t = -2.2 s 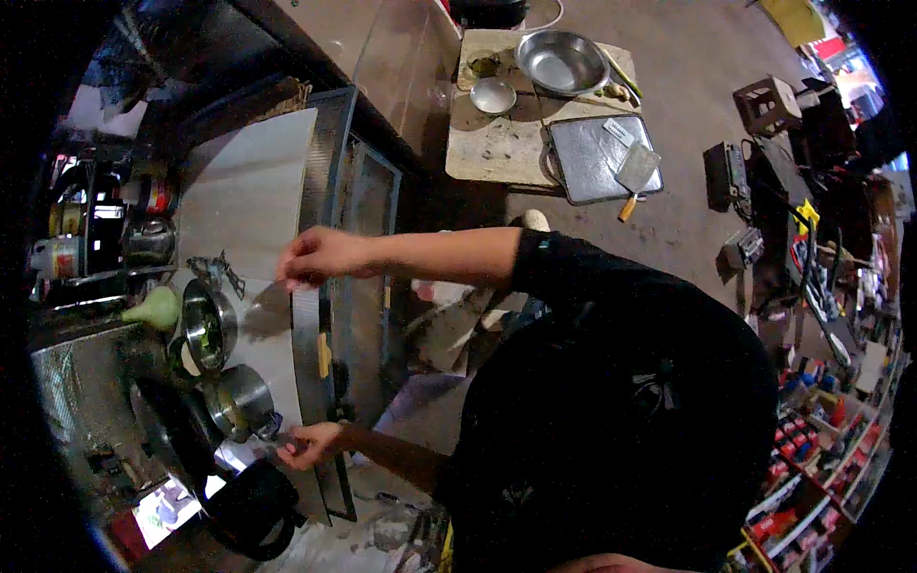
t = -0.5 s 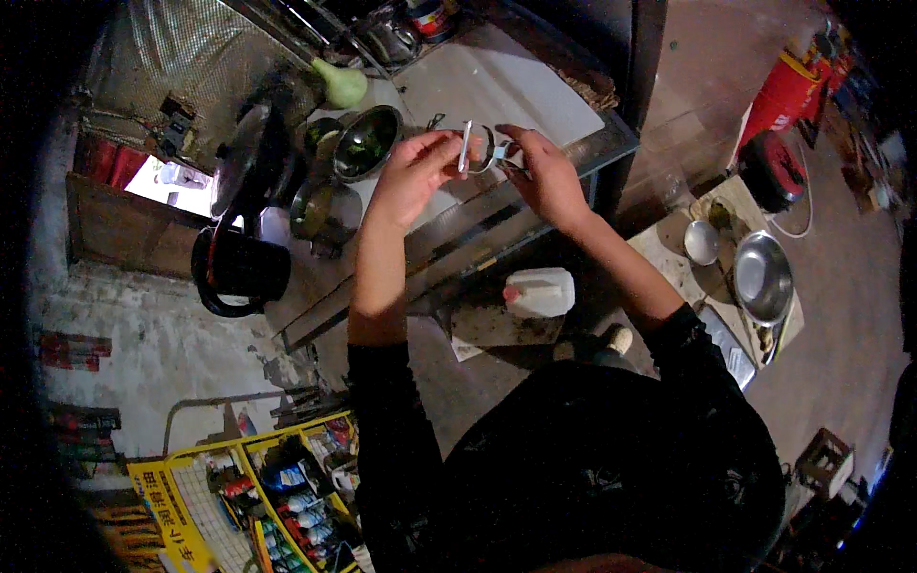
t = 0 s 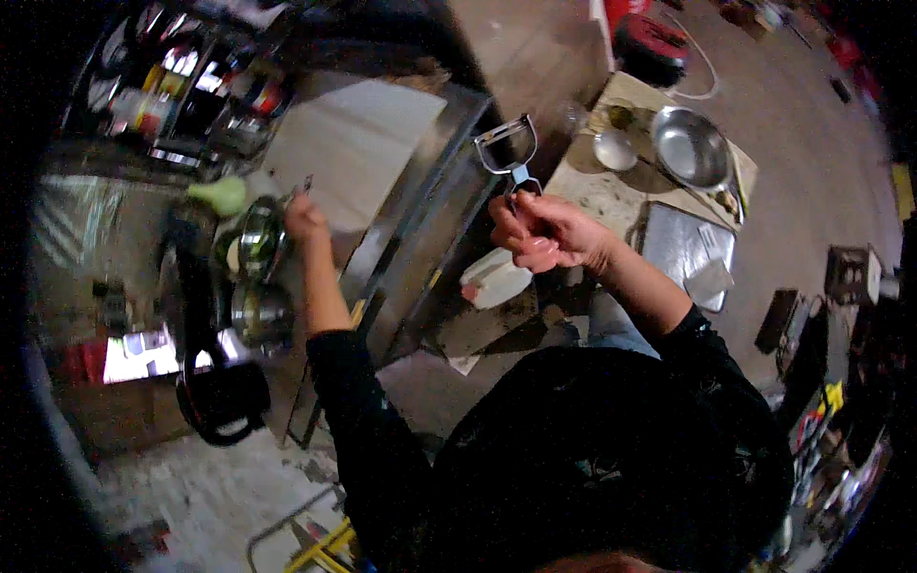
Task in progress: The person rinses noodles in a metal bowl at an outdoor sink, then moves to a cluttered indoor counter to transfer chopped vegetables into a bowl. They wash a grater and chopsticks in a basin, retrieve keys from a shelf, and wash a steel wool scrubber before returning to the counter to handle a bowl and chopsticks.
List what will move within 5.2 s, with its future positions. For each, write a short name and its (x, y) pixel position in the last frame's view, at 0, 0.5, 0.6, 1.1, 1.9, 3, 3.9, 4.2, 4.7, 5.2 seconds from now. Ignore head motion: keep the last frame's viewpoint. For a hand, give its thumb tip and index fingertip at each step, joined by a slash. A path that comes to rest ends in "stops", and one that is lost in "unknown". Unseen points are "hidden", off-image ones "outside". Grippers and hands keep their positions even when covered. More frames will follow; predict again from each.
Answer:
metal Y-shaped peeler: (513, 163) (636, 167) (663, 184) (702, 173) (699, 172) (711, 168) (697, 178) (696, 179) (703, 177) (723, 178)
small metal wire tool: (302, 189) (290, 188) (364, 154) (671, 147) (677, 163) (699, 140) (667, 166) (682, 166) (693, 161) (705, 156)
left hand: (306, 188)/(311, 192) (306, 187)/(299, 184) (370, 164)/(363, 153) (664, 148)/(665, 141) (671, 162)/(670, 165) (701, 152)/(699, 149) (670, 170)/(665, 164) (679, 171)/(676, 164) (677, 166)/(676, 165) (702, 167)/(704, 164)
right hand: (527, 187)/(530, 231) (672, 174)/(654, 201) (693, 186)/(672, 202) (706, 174)/(711, 179) (709, 169)/(709, 170) (728, 171)/(729, 169) (709, 171)/(710, 173) (713, 174)/(713, 175) (711, 170)/(711, 172) (738, 180)/(735, 178)

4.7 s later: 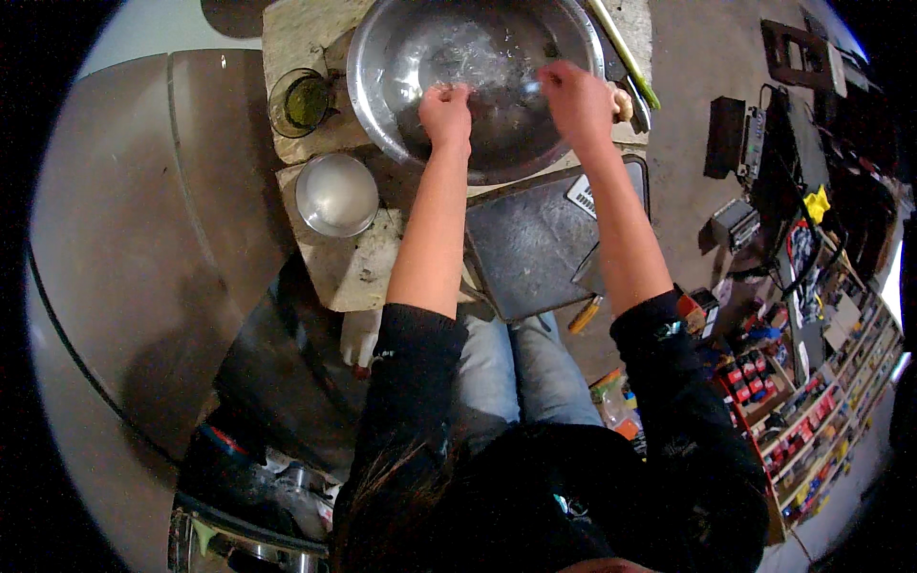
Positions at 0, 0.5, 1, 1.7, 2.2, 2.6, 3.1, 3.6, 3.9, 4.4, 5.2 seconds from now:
metal Y-shaped peeler: (527, 86) (576, 98) (604, 86) hidden hidden hidden (322, 552) outside outside outside hidden
small metal wire tool: (486, 83) (505, 81) hidden hidden hidden hidden hidden hidden hidden hidden hidden
left hand: (464, 91)/(461, 88) (512, 103)/(514, 89) (527, 121)/(532, 98) (438, 396)/(429, 381) (420, 504)/(419, 498) (435, 494)/(432, 487) (413, 503)/(408, 496) outside outside (369, 557)/(364, 554) (387, 512)/(385, 511)
right hand: (538, 78)/(541, 76) (616, 105)/(606, 92) (655, 113)/(639, 79) (522, 182)/(514, 164) (380, 461)/(374, 451) (378, 507)/(370, 496) (318, 556)/(313, 548) outside outside outside unknown

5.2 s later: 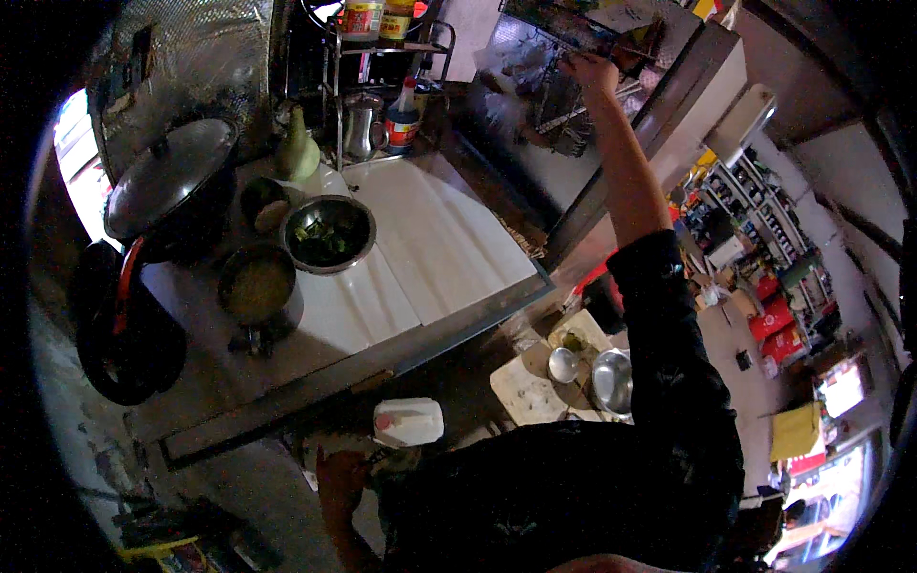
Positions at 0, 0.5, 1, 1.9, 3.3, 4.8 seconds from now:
small metal wire tool: hidden (380, 424) (419, 284) (498, 231) (490, 235) (518, 96)
left hand: (367, 467)/(362, 466) (369, 437)/(368, 433) (417, 303)/(420, 284) (486, 247)/(493, 246) (481, 248)/(487, 227) (528, 64)/(516, 64)
right hand: (571, 51)/(573, 52) (555, 75)/(562, 66) (531, 102)/(518, 94) (521, 189)/(495, 200) (503, 206)/(491, 211) (554, 219)/(556, 210)

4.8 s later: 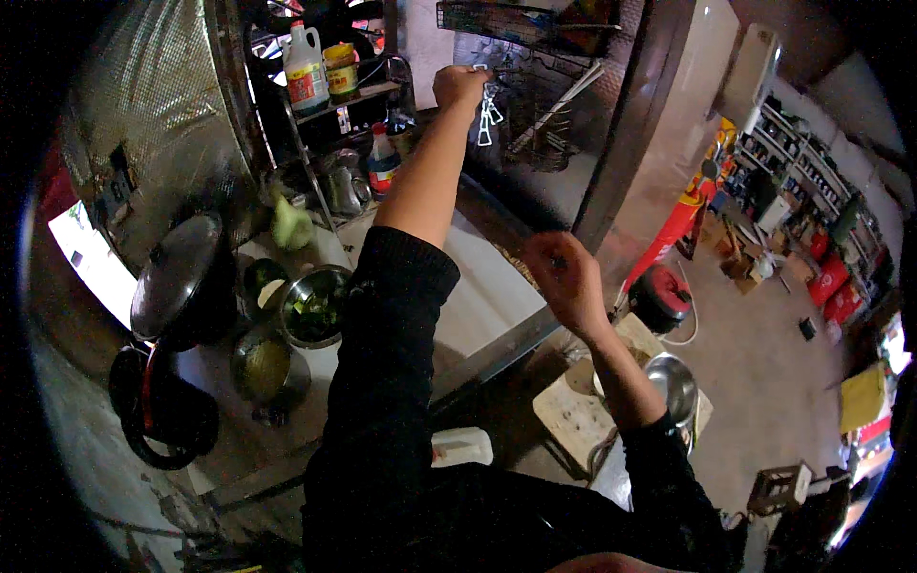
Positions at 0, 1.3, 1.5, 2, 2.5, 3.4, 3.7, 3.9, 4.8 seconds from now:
wooden chopstick: hidden hidden hidden (689, 425) (673, 424) (645, 421) (634, 422) (656, 406) (676, 388)
left hand: (486, 74)/(475, 77) (486, 333)/(487, 328) (523, 422)/(523, 418) (583, 484)/(577, 485) (607, 417)/(601, 409) (591, 468)/(589, 464) (601, 473)/(599, 469) (609, 458)/(608, 454) (652, 404)/(651, 409)
right hand: (534, 256)/(536, 245) (574, 448)/(576, 446) (600, 470)/(601, 469) (650, 488)/(650, 488) (647, 498)/(647, 499) (664, 430)/(664, 429) (621, 441)/(627, 437) (594, 440)/(596, 431) (660, 398)/(657, 399)

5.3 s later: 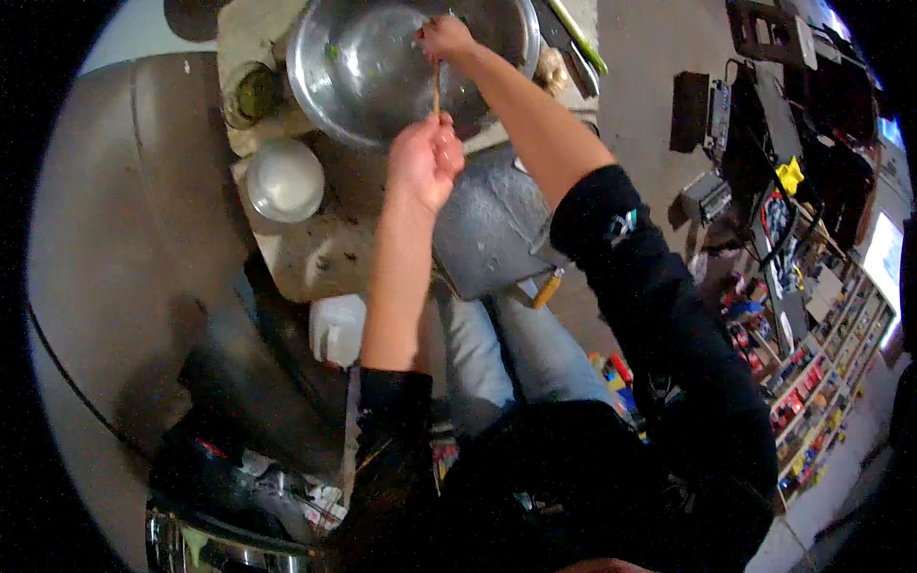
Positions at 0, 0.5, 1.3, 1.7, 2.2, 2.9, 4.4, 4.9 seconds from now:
wooden chopstick: (437, 83) (422, 50) (382, 88) (372, 89) (401, 45) (410, 48) (391, 90) (382, 89)
small flat white grater: (542, 169) (542, 169) (542, 163) (433, 32) (427, 54) (413, 89) (401, 108) (412, 111)
green onion stalk: (576, 33) (576, 33) (576, 33) (576, 33) (576, 33) (558, 13) (448, 195) (515, 178)
piece of ginger: (552, 70) (552, 70) (552, 70) (552, 70) (552, 70) (552, 70) (452, 216) (460, 226)
slim kitchen knife: (567, 47) (567, 47) (567, 47) (567, 47) (567, 47) (567, 47) (567, 47) (553, 33)
left hand: (433, 113)/(446, 120) (425, 74)/(424, 72) (402, 104)/(415, 97) (401, 107)/(410, 101) (412, 93)/(405, 76) (413, 92)/(425, 86) (398, 110)/(416, 106) (409, 114)/(425, 112)
right hand: (419, 30)/(418, 36) (472, 64)/(468, 44) (538, 184)/(543, 161) (417, 54)/(436, 43) (433, 87)/(446, 74) (565, 51)/(574, 36) (450, 228)/(475, 215) (572, 70)/(583, 58)

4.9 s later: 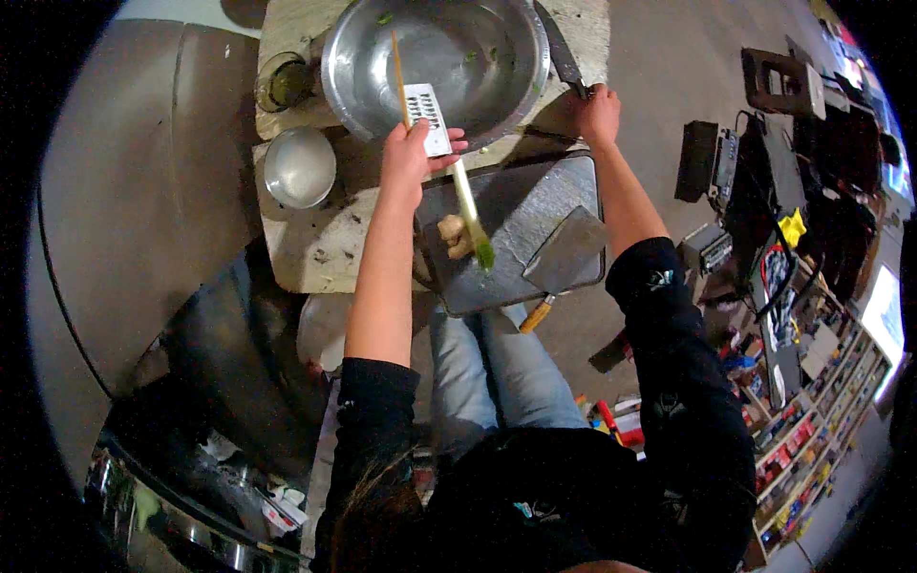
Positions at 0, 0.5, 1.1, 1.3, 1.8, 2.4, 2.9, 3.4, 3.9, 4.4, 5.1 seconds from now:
wooden chopstick: (401, 83) (401, 132) (375, 108) (420, 88) (403, 82) (368, 114) (385, 165) hidden hidden hidden hidden
small flat white grater: (427, 119) (441, 158) (413, 140) (439, 139) (424, 128) (406, 134) (426, 193) (425, 340) (384, 414) (408, 455) (434, 495)
slim kitchen knife: (566, 64) (528, 75) (447, 72) (409, 68) (403, 47) (447, 60) (500, 56) (355, 425) (329, 553) outside outside
left hand: (424, 120)/(438, 121) (448, 169)/(468, 156) (422, 148)/(433, 141) (438, 155)/(441, 150) (424, 144)/(430, 141) (408, 143)/(425, 135) (426, 212)/(445, 191) (425, 369)/(432, 359) (391, 434)/(388, 424) (413, 476)/(398, 471) (443, 491)/(437, 489)
right hand: (581, 103)/(593, 92) (539, 126)/(543, 127) (469, 79)/(465, 82) (481, 54)/(475, 57) (493, 49)/(483, 48) (465, 97)/(457, 96) (494, 99)/(501, 75) (501, 92)/(501, 76) (431, 103)/(436, 94) (339, 524)/(327, 512) (371, 548)/(371, 541)

